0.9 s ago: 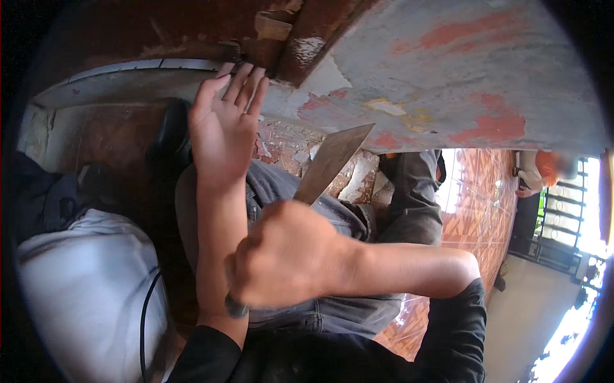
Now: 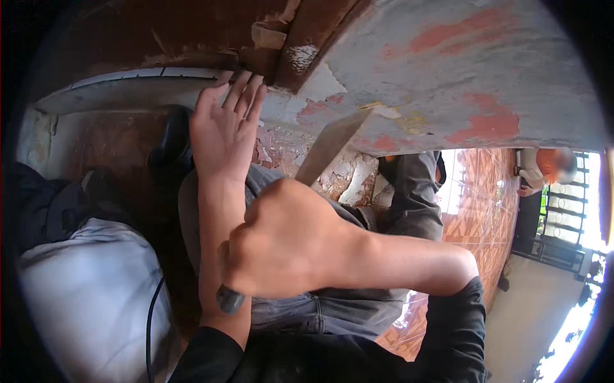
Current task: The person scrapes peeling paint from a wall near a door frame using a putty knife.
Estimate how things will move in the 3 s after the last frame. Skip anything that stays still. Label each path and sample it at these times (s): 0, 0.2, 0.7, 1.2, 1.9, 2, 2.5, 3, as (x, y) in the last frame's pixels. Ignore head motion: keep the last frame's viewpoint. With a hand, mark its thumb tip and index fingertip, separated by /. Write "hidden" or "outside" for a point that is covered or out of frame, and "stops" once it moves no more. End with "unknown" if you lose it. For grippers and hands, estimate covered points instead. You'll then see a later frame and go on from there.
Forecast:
metal putty knife with dark handle: (310, 172) (345, 154) (310, 181) (327, 140) (309, 186) (346, 127) (353, 137) (313, 165)
right hand: (258, 240)/(266, 231) (288, 214)/(293, 208) (263, 254)/(268, 247) (272, 210)/(273, 202) (263, 262)/(267, 256) (283, 198)/(283, 191) (290, 188)/(296, 184) (263, 240)/(272, 238)

